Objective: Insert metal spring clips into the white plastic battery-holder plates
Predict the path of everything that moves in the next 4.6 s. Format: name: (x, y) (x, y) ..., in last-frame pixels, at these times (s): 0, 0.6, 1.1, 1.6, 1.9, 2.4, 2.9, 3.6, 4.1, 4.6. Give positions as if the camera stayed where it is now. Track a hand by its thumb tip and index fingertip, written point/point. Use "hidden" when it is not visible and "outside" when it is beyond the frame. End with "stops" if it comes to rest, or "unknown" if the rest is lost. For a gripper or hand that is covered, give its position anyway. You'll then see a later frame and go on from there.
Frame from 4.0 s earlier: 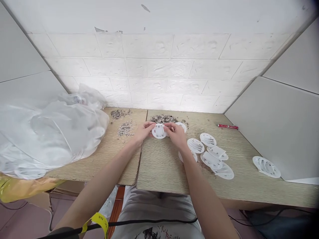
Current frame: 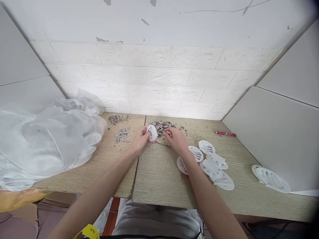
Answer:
round white plastic battery-holder plate: (152, 133) (157, 137) (157, 137) (154, 137) (155, 138) (156, 138) (160, 136) stops
left hand: (155, 131)/(153, 131) (157, 134)/(157, 133) (158, 134)/(156, 134) (158, 137)/(158, 135) (158, 137)/(155, 135) (158, 137)/(153, 134) (162, 135)/(159, 133) (161, 134)/(157, 132) (160, 133)/(157, 130) (159, 132)/(159, 130)

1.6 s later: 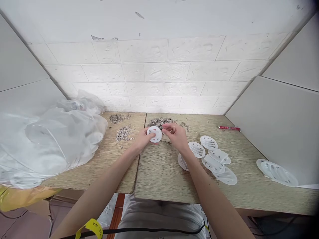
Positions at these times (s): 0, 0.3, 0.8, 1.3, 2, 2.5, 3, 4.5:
left hand: (159, 134)/(158, 132) (158, 134)/(156, 132) (159, 134)/(153, 131) (162, 132)/(159, 130) (161, 131)/(157, 129) (160, 130)/(157, 126) (159, 129)/(160, 126) (165, 142)/(162, 122)

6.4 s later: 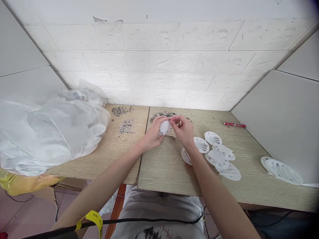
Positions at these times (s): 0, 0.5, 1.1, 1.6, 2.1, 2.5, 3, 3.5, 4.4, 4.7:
small metal spring clip: hidden hidden hidden hidden (170, 121) (170, 121) (169, 121) (170, 120) (183, 110) (177, 116)
left hand: (166, 135)/(170, 119) (167, 135)/(170, 119) (171, 135)/(166, 116) (169, 133)/(159, 116) (169, 134)/(167, 117) (169, 136)/(169, 118) (169, 135)/(169, 119) (169, 131)/(168, 119) (168, 128)/(167, 121) (167, 130)/(166, 115)
right hand: (171, 121)/(170, 120) (170, 121)/(169, 121) (170, 122)/(168, 121) (170, 122)/(168, 122) (171, 120)/(171, 119) (171, 121)/(170, 120) (171, 122)/(169, 122) (173, 121)/(171, 120) (183, 114)/(183, 113) (179, 116)/(180, 114)

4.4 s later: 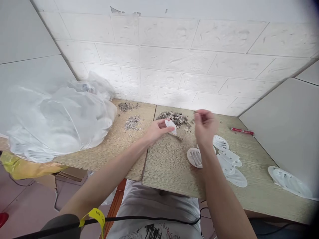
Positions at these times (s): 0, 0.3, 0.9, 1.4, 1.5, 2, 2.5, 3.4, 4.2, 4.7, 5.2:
small metal spring clip: (194, 112) (187, 117) (183, 120) (182, 119) (182, 119) (179, 120) (180, 119) (179, 121) (178, 122) stops
left hand: (177, 128)/(175, 120) (177, 130)/(177, 114) (177, 133)/(178, 115) (176, 134)/(177, 114) (176, 134)/(177, 114) (174, 124)/(174, 115) (174, 125)/(169, 124) (181, 139)/(179, 116) (180, 134)/(177, 118) (176, 132)/(173, 117) (177, 132)/(172, 117)
right hand: (194, 116)/(193, 114) (190, 117)/(190, 115) (184, 119)/(183, 118) (184, 120)/(182, 119) (185, 120)/(183, 119) (181, 121)/(179, 121) (181, 121)/(180, 120) (180, 122)/(178, 121) (179, 122)/(178, 121) (177, 125)/(177, 124) (178, 125)/(177, 124)

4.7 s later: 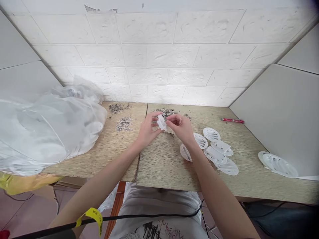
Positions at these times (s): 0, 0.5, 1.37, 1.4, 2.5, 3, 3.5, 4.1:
round white plastic battery-holder plate: (162, 123) (162, 122) (161, 123) (161, 123) (162, 123) (166, 121) (159, 129) (158, 130)
left hand: (166, 128)/(161, 114) (166, 128)/(160, 114) (164, 127)/(160, 114) (164, 127)/(160, 114) (164, 127)/(160, 116) (161, 121)/(161, 115) (163, 122)/(161, 123) (162, 126)/(159, 125)
right hand: (166, 121)/(166, 120) (167, 121)/(167, 120) (165, 121)/(163, 122) (165, 121)/(162, 122) (166, 121)/(162, 120) (170, 117)/(169, 118) (163, 122)/(161, 123) (162, 123)/(159, 124)

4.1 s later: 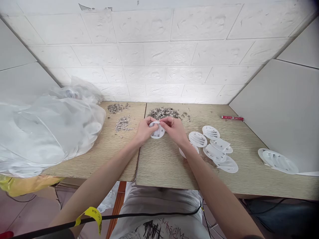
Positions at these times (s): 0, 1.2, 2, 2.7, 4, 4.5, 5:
round white plastic battery-holder plate: (157, 129) (157, 123) stops
thin wooden stick: hidden (161, 126) (173, 117) stops
left hand: (161, 125)/(158, 124) (157, 114)/(158, 122) (158, 114)/(162, 122) (157, 114)/(160, 119) (156, 114)/(157, 117) stops
right hand: (160, 122)/(158, 123) (162, 126)/(161, 132) (172, 111)/(170, 116) (164, 121)/(164, 122) stops

